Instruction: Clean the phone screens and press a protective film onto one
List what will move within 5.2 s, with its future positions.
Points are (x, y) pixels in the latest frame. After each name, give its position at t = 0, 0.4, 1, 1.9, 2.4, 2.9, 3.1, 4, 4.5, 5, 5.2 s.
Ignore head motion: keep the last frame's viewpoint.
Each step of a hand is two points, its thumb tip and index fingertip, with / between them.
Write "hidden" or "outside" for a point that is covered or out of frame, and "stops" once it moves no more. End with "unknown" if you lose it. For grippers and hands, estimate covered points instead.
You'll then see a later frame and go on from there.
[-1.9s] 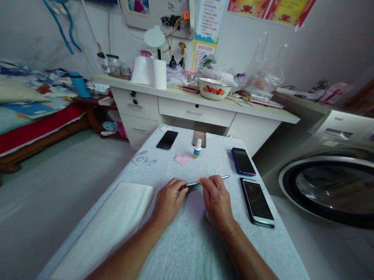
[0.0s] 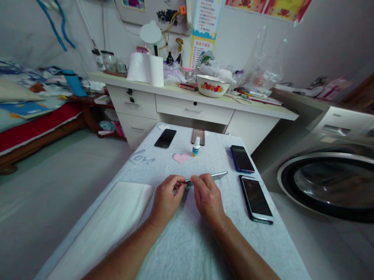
right hand: (196, 184)/(189, 181) (193, 186)/(184, 180) (208, 180)/(200, 174) (184, 182)/(179, 182) (206, 177)/(199, 177) (200, 179)/(193, 179) (194, 182)/(186, 180) (206, 178)/(198, 175) (202, 180)/(193, 177) (207, 178)/(199, 175) (212, 176)/(205, 173)

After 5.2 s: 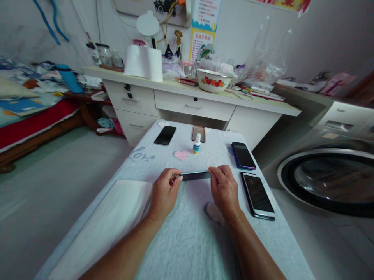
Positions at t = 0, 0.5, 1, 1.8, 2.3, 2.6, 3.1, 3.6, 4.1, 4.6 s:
right hand: (214, 172)/(207, 170) (213, 173)/(206, 169) (199, 176)/(191, 173) (215, 172)/(208, 169) (206, 175)/(198, 171) (200, 177)/(191, 175) (193, 180)/(184, 178) (191, 181)/(183, 178) (205, 176)/(196, 172) (215, 171)/(208, 167)

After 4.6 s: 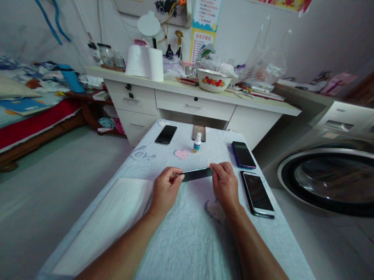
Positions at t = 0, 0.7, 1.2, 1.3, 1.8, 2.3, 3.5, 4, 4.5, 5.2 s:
right hand: (216, 170)/(208, 166) (223, 166)/(218, 163) (222, 167)/(217, 164) (221, 168)/(215, 165) (215, 170)/(208, 167) (210, 170)/(204, 167) (207, 171)/(202, 168) stops

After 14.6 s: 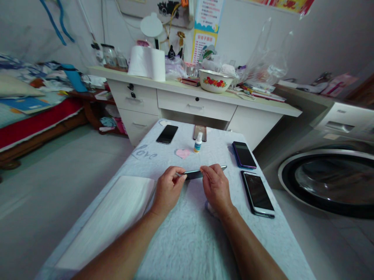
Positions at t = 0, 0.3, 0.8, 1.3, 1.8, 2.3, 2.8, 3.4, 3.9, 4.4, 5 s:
right hand: (206, 172)/(199, 168) (202, 174)/(196, 169) (202, 175)/(194, 169) (206, 173)/(199, 168) (212, 169)/(207, 166) (217, 167)/(211, 164) stops

